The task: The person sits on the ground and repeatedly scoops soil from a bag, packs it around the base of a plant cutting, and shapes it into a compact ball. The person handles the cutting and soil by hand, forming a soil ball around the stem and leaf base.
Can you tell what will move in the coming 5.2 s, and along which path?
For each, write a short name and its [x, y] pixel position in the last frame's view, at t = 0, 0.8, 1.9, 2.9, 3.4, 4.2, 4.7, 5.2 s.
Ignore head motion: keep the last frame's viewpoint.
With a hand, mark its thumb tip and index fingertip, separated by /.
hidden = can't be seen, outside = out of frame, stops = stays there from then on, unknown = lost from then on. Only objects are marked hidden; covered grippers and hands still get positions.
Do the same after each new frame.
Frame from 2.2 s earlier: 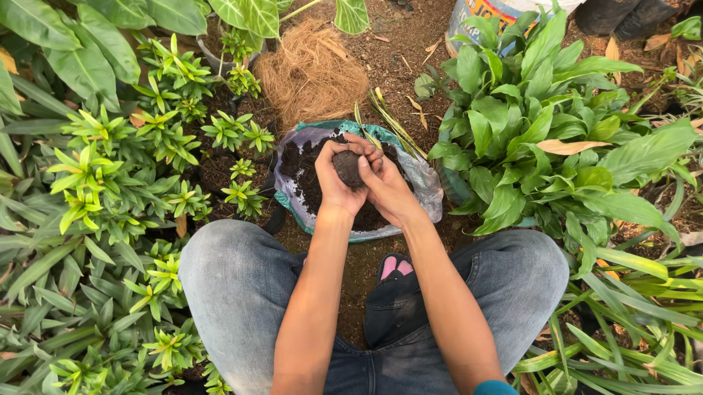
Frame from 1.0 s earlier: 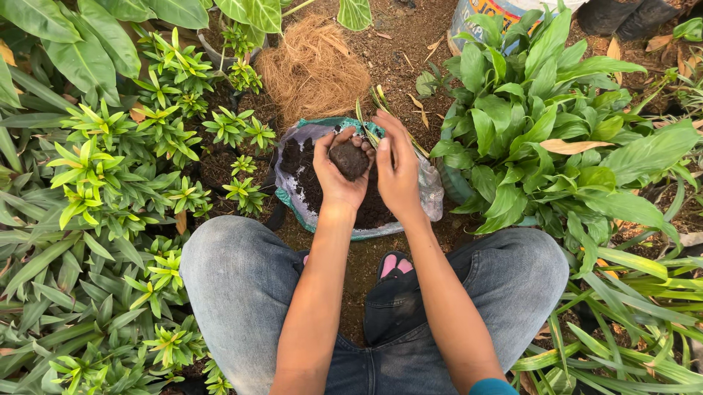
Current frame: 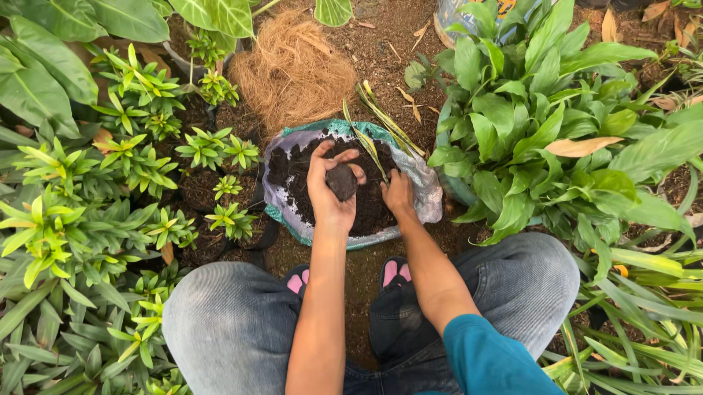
dark soil ball: [342, 181] [367, 196] [358, 196] [360, 183] [367, 189] [355, 183] [357, 179] [361, 178]
yellow-green snake plant leaf cutting: [366, 143] hidden [404, 303] [401, 123] [459, 121] [406, 100] [410, 94] [410, 111]
left hand: [330, 161]/[331, 144] [354, 177]/[376, 154] [342, 166]/[358, 180] [332, 149]/[356, 165] [348, 157]/[372, 174] [332, 156]/[355, 169] [333, 153]/[355, 164] [338, 153]/[359, 163]
right hand: [380, 177]/[389, 168] [385, 183]/[388, 181] [366, 190]/[409, 172] [363, 198]/[380, 169] [356, 189]/[356, 164] [358, 186]/[363, 161] [359, 173]/[371, 147] [368, 175]/[376, 158]

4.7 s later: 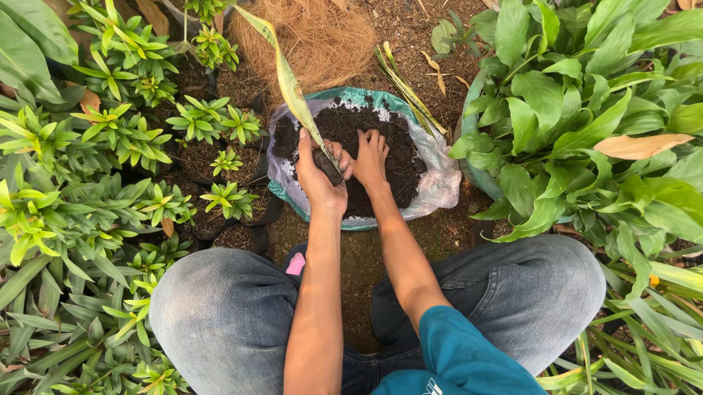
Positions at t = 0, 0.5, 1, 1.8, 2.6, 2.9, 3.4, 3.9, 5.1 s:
dark soil ball: [327, 167] [333, 166] [334, 162] [330, 160] [337, 160] [336, 159] [335, 155] [339, 158] [336, 153]
yellow-green snake plant leaf cutting: [290, 88] [297, 89] [297, 87] [294, 84] [303, 90] stops
handful of dark soil: hidden [367, 150] [379, 143] hidden hidden hidden hidden [386, 134] hidden
right hand: [342, 152]/[357, 123] [353, 155]/[363, 135] [383, 127]/[382, 122] [354, 121]/[366, 139] [353, 132]/[365, 142] [354, 134]/[363, 134] [358, 122]/[364, 135] [364, 122]/[378, 124] [371, 125]/[373, 137]

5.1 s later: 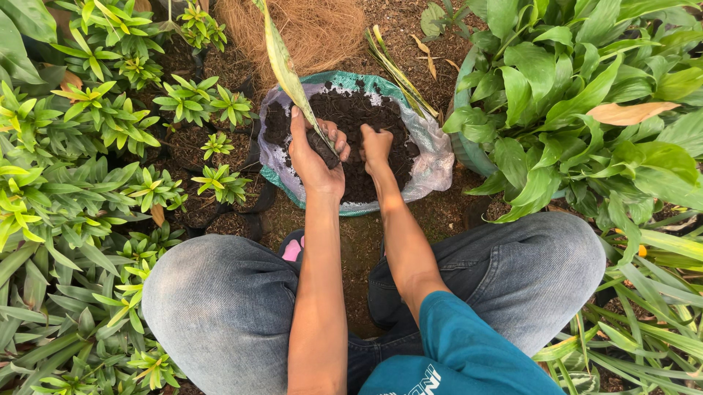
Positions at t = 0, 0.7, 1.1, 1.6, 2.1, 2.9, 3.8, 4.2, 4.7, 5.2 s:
dark soil ball: [323, 148] [328, 147] [341, 150] [354, 151] [364, 131] [361, 127] [366, 141] [366, 146] [372, 142] [366, 140]
yellow-green snake plant leaf cutting: [281, 65] [289, 62] [322, 63] [323, 88] [319, 59] [325, 54] [325, 88] [337, 80] [371, 68] [402, 82]
handful of dark soil: hidden [374, 132] [389, 134] [385, 129] [386, 121] hidden hidden hidden hidden hidden
left hand: [289, 113]/[319, 128] [295, 110]/[325, 127] [321, 108]/[342, 136] [352, 117]/[354, 123] [361, 116]/[360, 110] [359, 110]/[356, 91] [357, 117]/[365, 112] [363, 120]/[368, 113] [348, 113]/[362, 110] [308, 127]/[343, 116]
right hand: [362, 116]/[365, 131] [363, 109]/[368, 125] [395, 95]/[385, 113] [391, 95]/[385, 110] [375, 100]/[363, 110] [377, 105]/[361, 94] [411, 99]/[387, 79] [373, 102]/[360, 80] [374, 109]/[349, 99] [372, 111]/[361, 117]

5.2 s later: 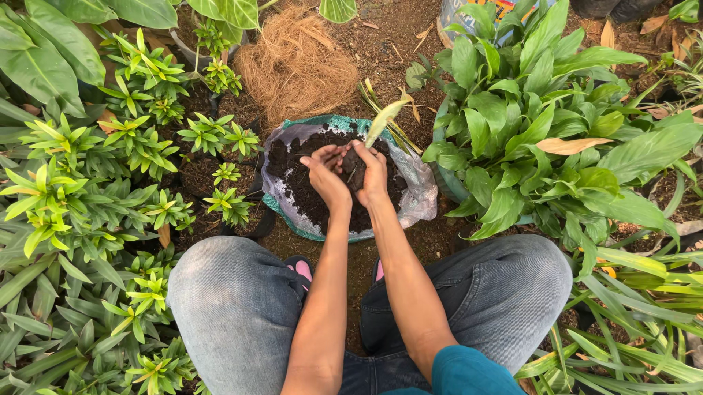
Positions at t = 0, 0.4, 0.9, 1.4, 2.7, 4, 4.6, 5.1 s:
dark soil ball: [353, 167] [351, 165] [347, 164] [358, 161] hidden [363, 152] [354, 156] [369, 159]
yellow-green snake plant leaf cutting: [383, 118] [383, 128] [380, 129] [405, 125] [414, 116] [392, 90] [285, 140] [295, 117]
left hand: [302, 155]/[334, 146] [336, 144]/[337, 136] [345, 136]/[341, 148] [340, 130]/[349, 142] [326, 141]/[320, 132] [324, 134]/[352, 127] [344, 134]/[360, 126] [361, 130]/[376, 124]
right hand: [358, 142]/[349, 147] [356, 145]/[347, 147] [356, 146]/[342, 150] [371, 139]/[364, 143] [344, 151]/[338, 153] [352, 138]/[354, 146] [397, 133]/[378, 118] [364, 141]/[358, 120]

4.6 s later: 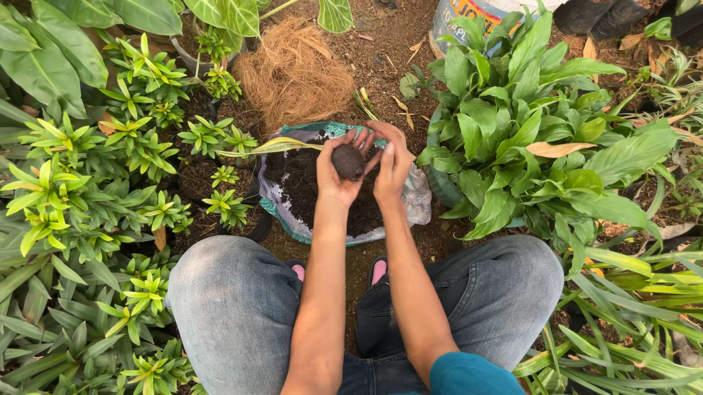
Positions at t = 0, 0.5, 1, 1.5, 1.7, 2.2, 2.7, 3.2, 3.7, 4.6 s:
dark soil ball: [348, 161] [363, 164] [360, 160] [364, 161] [368, 164] [361, 154] [371, 150] [375, 155] [369, 155] [365, 154]
yellow-green snake plant leaf cutting: [280, 145] [291, 122] [293, 110] [298, 96] [313, 99] [349, 63] [338, 60] [406, 59] [396, 51] [398, 54]
left hand: [339, 140]/[354, 132] [355, 136]/[370, 130] [308, 146]/[308, 153] [341, 125]/[364, 138] [357, 133]/[365, 139] [333, 129]/[364, 130] [344, 139]/[367, 124] [344, 139]/[335, 117] [341, 128]/[346, 118] [344, 131]/[361, 130]
right hand: [390, 137]/[372, 124] [358, 146]/[353, 126] [345, 149]/[346, 152] [352, 149]/[351, 155] [357, 152]/[358, 158] [355, 148]/[354, 134] [355, 138]/[371, 105] [366, 135]/[365, 143] [356, 142]/[353, 140] [371, 127]/[362, 136]

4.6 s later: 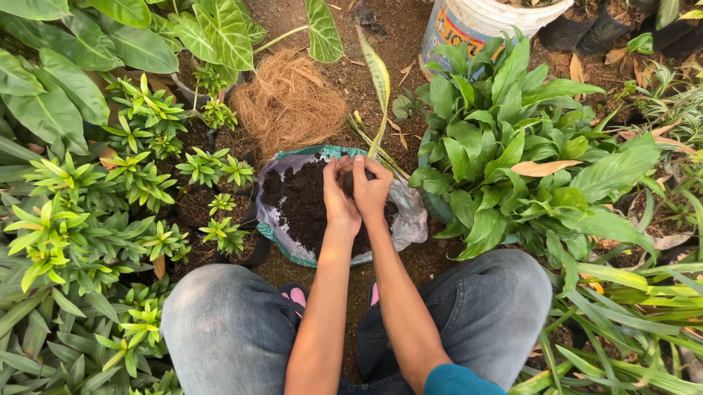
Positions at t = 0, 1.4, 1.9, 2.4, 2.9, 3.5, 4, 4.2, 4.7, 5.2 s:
dark soil ball: [353, 183] [354, 184] [359, 182] [370, 183] [358, 177] [375, 172] [357, 176] [358, 180] [362, 183] [356, 179]
yellow-green snake plant leaf cutting: [380, 86] [435, 119] [415, 108] [418, 101] [390, 83] [423, 101] [392, 82] [393, 92] [405, 108] [412, 102]
left hand: [331, 161]/[348, 160] [326, 161]/[338, 151] [336, 153]/[357, 149] [353, 161]/[365, 166] [339, 152]/[360, 157] [362, 179]/[359, 136] [318, 155]/[346, 147] [331, 149]/[361, 156] [340, 162]/[347, 174] [328, 155]/[359, 149]
right hand: [357, 157]/[349, 166] [358, 160]/[353, 166] [344, 171]/[341, 170] [360, 164]/[359, 170] [355, 159]/[349, 161] [372, 151]/[376, 140] [345, 167]/[344, 156] [341, 166]/[343, 165] [348, 168]/[351, 181] [354, 152]/[350, 162]

